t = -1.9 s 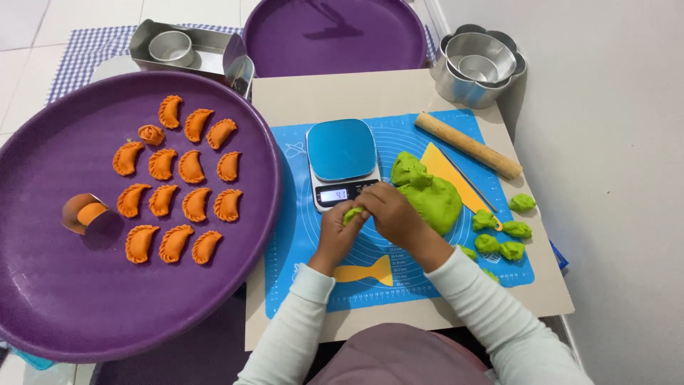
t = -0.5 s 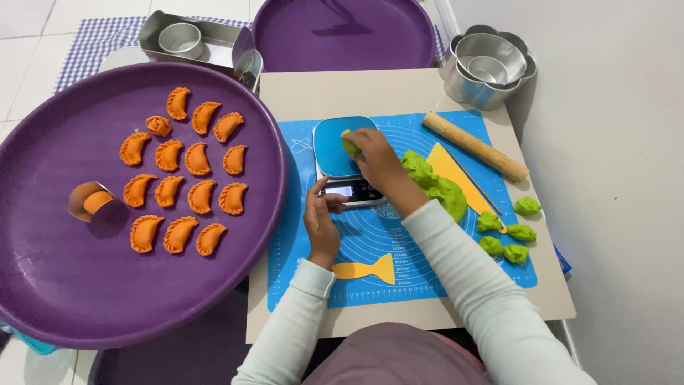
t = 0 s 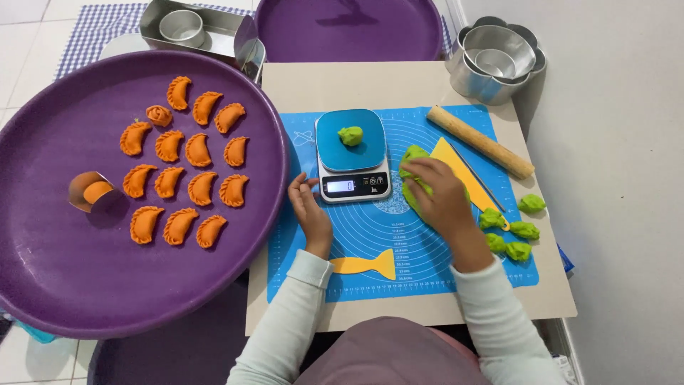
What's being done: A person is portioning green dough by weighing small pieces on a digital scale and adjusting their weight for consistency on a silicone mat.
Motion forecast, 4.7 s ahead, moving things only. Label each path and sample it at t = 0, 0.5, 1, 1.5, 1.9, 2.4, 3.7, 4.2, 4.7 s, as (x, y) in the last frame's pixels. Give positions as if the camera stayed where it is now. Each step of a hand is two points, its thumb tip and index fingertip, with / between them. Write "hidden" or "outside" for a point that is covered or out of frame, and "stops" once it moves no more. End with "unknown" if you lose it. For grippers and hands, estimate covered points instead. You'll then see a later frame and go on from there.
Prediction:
right hand: (410, 180)/(401, 165) (438, 194)/(445, 180) (426, 175)/(427, 161) (353, 142)/(357, 133) (364, 142)/(357, 142) (382, 152)/(366, 128) (356, 147)/(361, 138) (365, 145)/(362, 142) (387, 152)/(387, 150)

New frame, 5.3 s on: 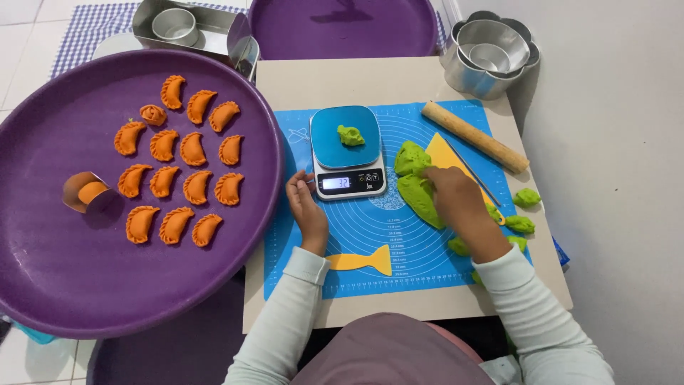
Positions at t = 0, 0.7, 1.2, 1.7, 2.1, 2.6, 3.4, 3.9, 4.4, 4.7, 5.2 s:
small green dough piece: (349, 136) (349, 135) (352, 136) (353, 136) (353, 136) (353, 136) (539, 213) (533, 265) (540, 264) stops
left hand: (295, 184)/(304, 174) (299, 183)/(306, 174) (298, 183)/(305, 174) (299, 183)/(306, 174) (299, 184)/(305, 175) (300, 183)/(306, 174) (301, 183)/(306, 174) (298, 187)/(304, 178) (299, 186)/(304, 177) (299, 185)/(304, 177) (330, 194)/(329, 182)
right hand: (435, 186)/(426, 177) (362, 146)/(363, 137) (368, 148)/(362, 140) (431, 171)/(432, 168) (429, 185)/(429, 182) (362, 160)/(360, 141) (560, 207)/(547, 205) (527, 267)/(530, 258) (473, 219)/(477, 201) (407, 166)/(418, 149) (410, 154)/(418, 158)

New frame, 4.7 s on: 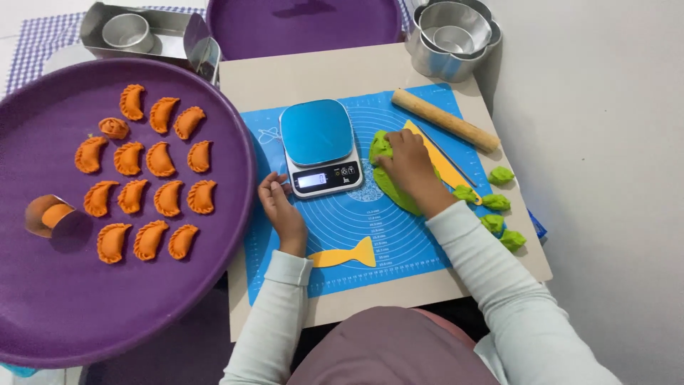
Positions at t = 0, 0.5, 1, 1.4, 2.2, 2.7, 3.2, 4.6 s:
small green dough piece: hidden hidden hidden (427, 145) (380, 105) (313, 133) (315, 125) (314, 133)
large green dough lump: (393, 176) (393, 180) (405, 179) (407, 182) (398, 181) (386, 179) stops
left hand: (270, 185)/(275, 177) (301, 191)/(299, 179) (414, 194)/(397, 131) (413, 190)/(394, 142) (400, 188)/(376, 152) (288, 184)/(290, 170) stops
right hand: (378, 155)/(387, 138) (379, 143)/(389, 147) (392, 147)/(398, 156) (418, 132)/(414, 144) (398, 77)/(391, 86) (305, 145)/(315, 131) (415, 145)/(427, 142) (329, 129)/(324, 122)

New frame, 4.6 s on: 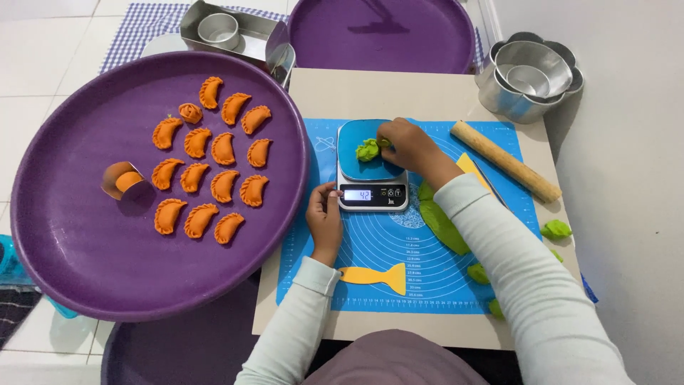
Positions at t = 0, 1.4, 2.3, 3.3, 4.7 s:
small green dough piece: (369, 150) (370, 147) (380, 150) (380, 150) (604, 297)
right hand: (384, 148)/(381, 141) (412, 164)/(389, 148) (464, 193)/(465, 175) (376, 172)/(388, 146) (590, 296)/(609, 280)

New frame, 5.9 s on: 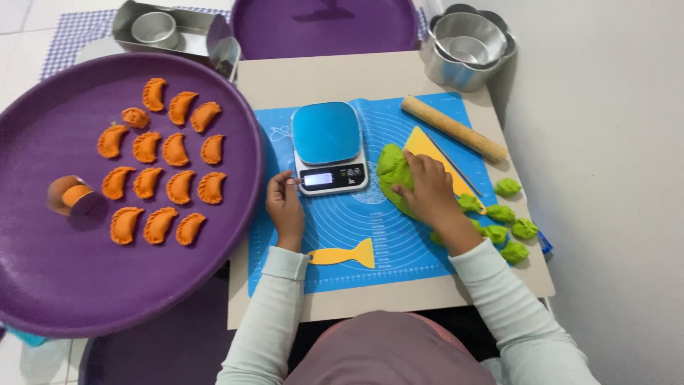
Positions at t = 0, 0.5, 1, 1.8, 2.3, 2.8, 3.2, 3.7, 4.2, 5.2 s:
small green dough piece: hidden hidden hidden (451, 164) (389, 199) (371, 203) (355, 189) (337, 173) (329, 126) (320, 126)
large green dough lump: (400, 182) (396, 184) (401, 183) (413, 188) (403, 183) stops
left hand: (289, 182)/(292, 174) (295, 183)/(298, 175) (422, 214)/(428, 157) (424, 204)/(415, 168) (365, 179)/(393, 168) (359, 181)/(379, 185) (355, 192)/(366, 197) (332, 166)/(345, 169) (334, 133)/(326, 105) (289, 185)/(281, 168)
right hand: (393, 184)/(407, 154) (389, 169)/(406, 165) (406, 173)/(412, 175) (455, 148)/(446, 172) (402, 190)/(390, 188) (362, 211)/(369, 181) (357, 205)/(351, 206) (444, 171)/(437, 156) (426, 188)/(427, 186) (422, 191)/(424, 184)

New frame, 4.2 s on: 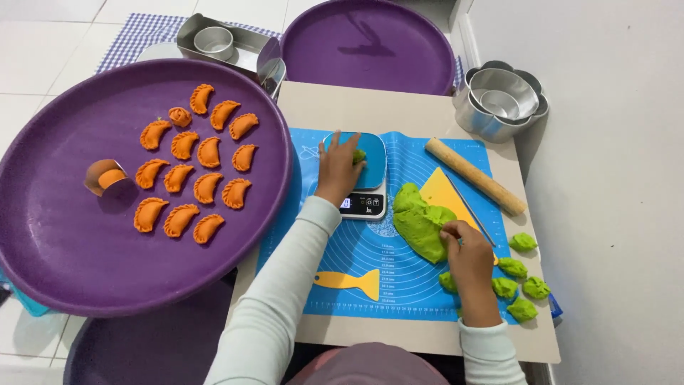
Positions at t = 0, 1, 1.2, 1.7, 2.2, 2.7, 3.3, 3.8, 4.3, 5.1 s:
left hand: (361, 163)/(359, 136) (311, 206)/(306, 188) (312, 205)/(308, 189) (307, 202)/(307, 188) (308, 201)/(312, 190) stops
right hand: (443, 231)/(444, 229) (439, 234)/(442, 228) (418, 219)/(419, 212) (365, 162)/(363, 148) (359, 159)/(357, 155) (365, 158)/(361, 159) (378, 152)/(366, 145) (371, 152)/(370, 150) (372, 158)/(369, 155) (389, 149)/(377, 141)

